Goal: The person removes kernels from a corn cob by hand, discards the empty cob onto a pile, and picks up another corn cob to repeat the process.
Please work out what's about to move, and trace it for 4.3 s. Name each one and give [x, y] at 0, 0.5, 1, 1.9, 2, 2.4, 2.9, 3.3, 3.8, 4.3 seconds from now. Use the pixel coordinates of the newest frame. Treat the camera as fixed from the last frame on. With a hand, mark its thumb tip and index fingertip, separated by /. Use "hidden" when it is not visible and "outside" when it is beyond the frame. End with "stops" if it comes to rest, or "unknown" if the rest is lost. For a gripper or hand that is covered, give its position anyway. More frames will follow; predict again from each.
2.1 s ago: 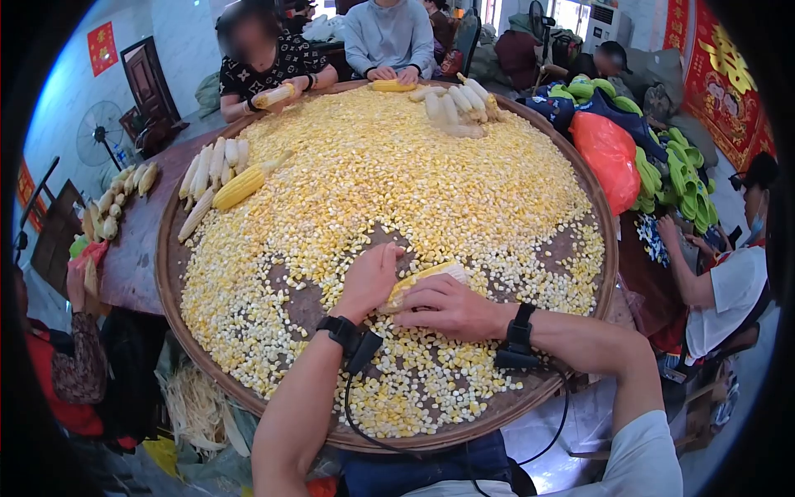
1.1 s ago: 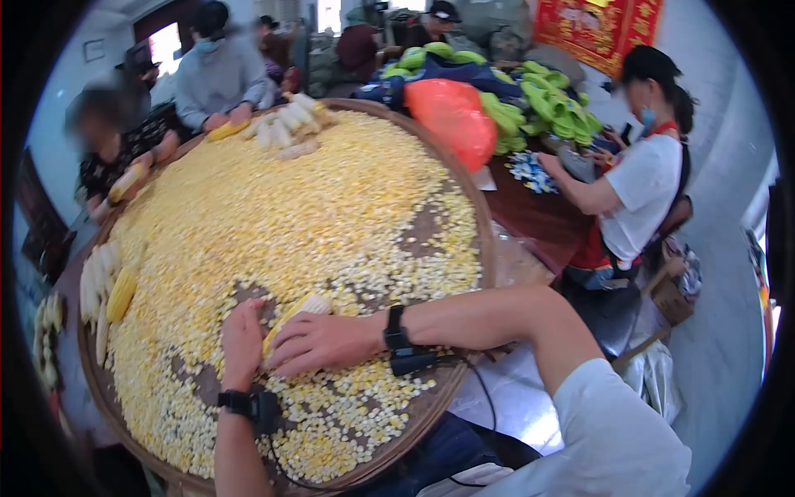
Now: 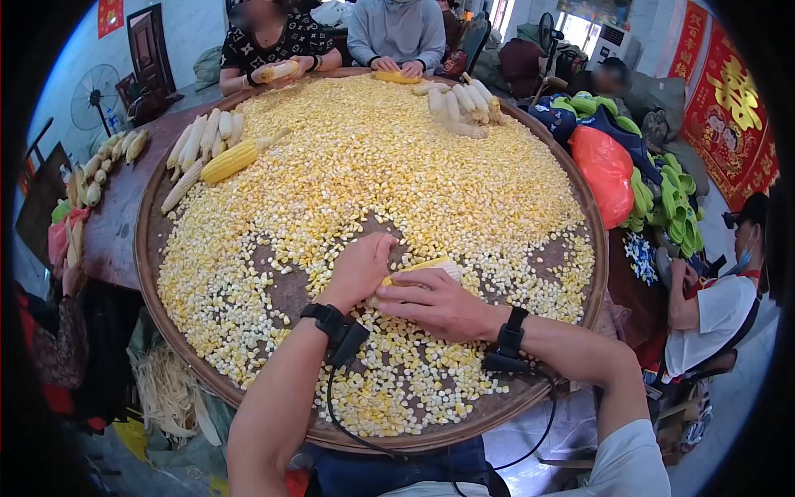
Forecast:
left hand: [388, 236]/[391, 245] [392, 238]/[389, 250] [396, 243]/[393, 249] [403, 255]/[399, 250] [403, 256]/[399, 250] [408, 247]/[391, 263] [404, 248]/[395, 262] stops
right hand: [415, 318]/[380, 307] [415, 320]/[375, 311] [414, 320]/[374, 310] [410, 322]/[377, 310] [410, 321]/[377, 311] [413, 317]/[383, 306] [411, 304]/[395, 278] stops

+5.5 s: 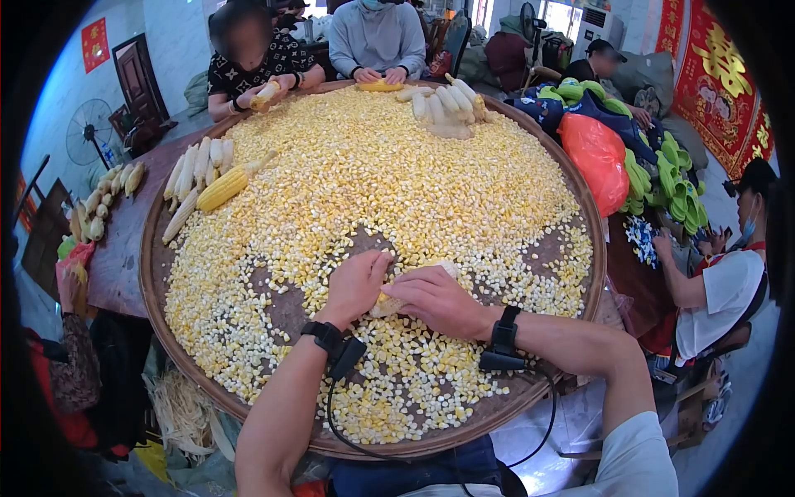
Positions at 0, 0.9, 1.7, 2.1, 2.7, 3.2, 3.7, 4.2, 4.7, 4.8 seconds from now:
partly shelled yellow corn cob: [412, 290] [415, 287] [416, 286] [415, 285] [407, 290] [413, 282] [393, 295] [388, 307] stops
left hand: [386, 254]/[384, 264] [387, 255]/[389, 260] [387, 253]/[386, 262] [387, 253]/[385, 263] [382, 250]/[383, 258] [411, 297]/[399, 273] [394, 316]/[390, 272] [394, 319]/[390, 292] stops
right hand: [405, 314]/[382, 290] [406, 312]/[382, 294] [406, 312]/[379, 302] [407, 313]/[379, 305] [399, 314]/[389, 276] [437, 295]/[425, 257] [409, 310]/[400, 285] [423, 290]/[419, 294] stops

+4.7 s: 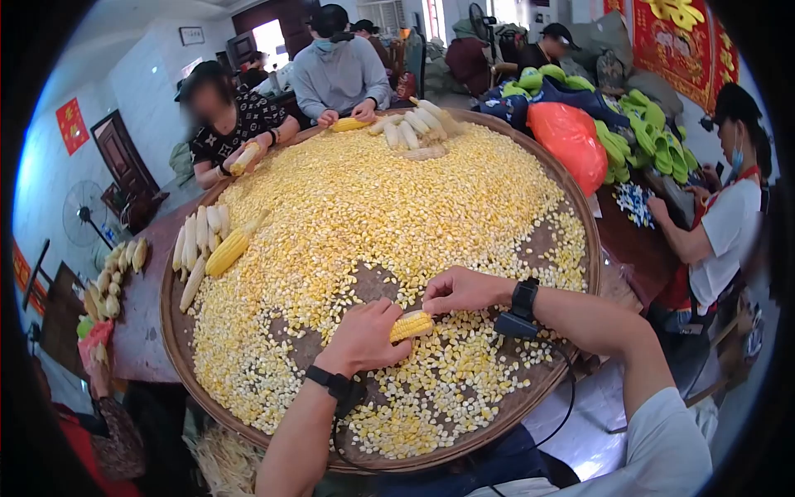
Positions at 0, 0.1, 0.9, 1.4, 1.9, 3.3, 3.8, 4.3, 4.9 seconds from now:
partly shelled yellow corn cob: [400, 329] [400, 329] [399, 320] [396, 315] [387, 316] [382, 310] stops
left hand: [407, 340]/[395, 321] [407, 340]/[395, 322] [423, 327]/[392, 319] [420, 316]/[388, 314] [407, 312]/[381, 314] [398, 303]/[382, 307] [398, 304]/[379, 307] [404, 313]/[380, 315] [406, 311]/[382, 311]
right hand: [424, 310]/[426, 312] [424, 309]/[425, 310] [417, 297]/[431, 309] [420, 297]/[414, 285] [415, 320]/[409, 298] [415, 313]/[402, 291] [412, 312]/[403, 282] [411, 313]/[405, 290] [411, 315]/[412, 303]

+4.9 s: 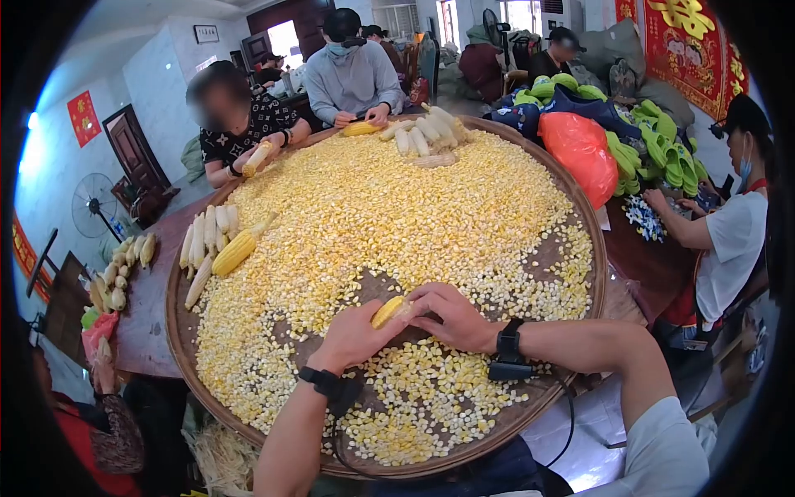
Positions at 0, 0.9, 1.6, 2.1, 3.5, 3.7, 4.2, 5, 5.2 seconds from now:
left hand: [408, 321]/[385, 319] [407, 321]/[385, 318] [408, 322]/[385, 320] [415, 340]/[394, 324] [411, 322]/[387, 328] [402, 321]/[388, 319] stops
right hand: [413, 324]/[414, 312] [412, 324]/[401, 302] [413, 325]/[404, 299] [419, 343]/[398, 313] [416, 336]/[397, 301] [418, 334]/[397, 298] [417, 327]/[402, 298] [417, 327]/[409, 303] [418, 328]/[403, 300]

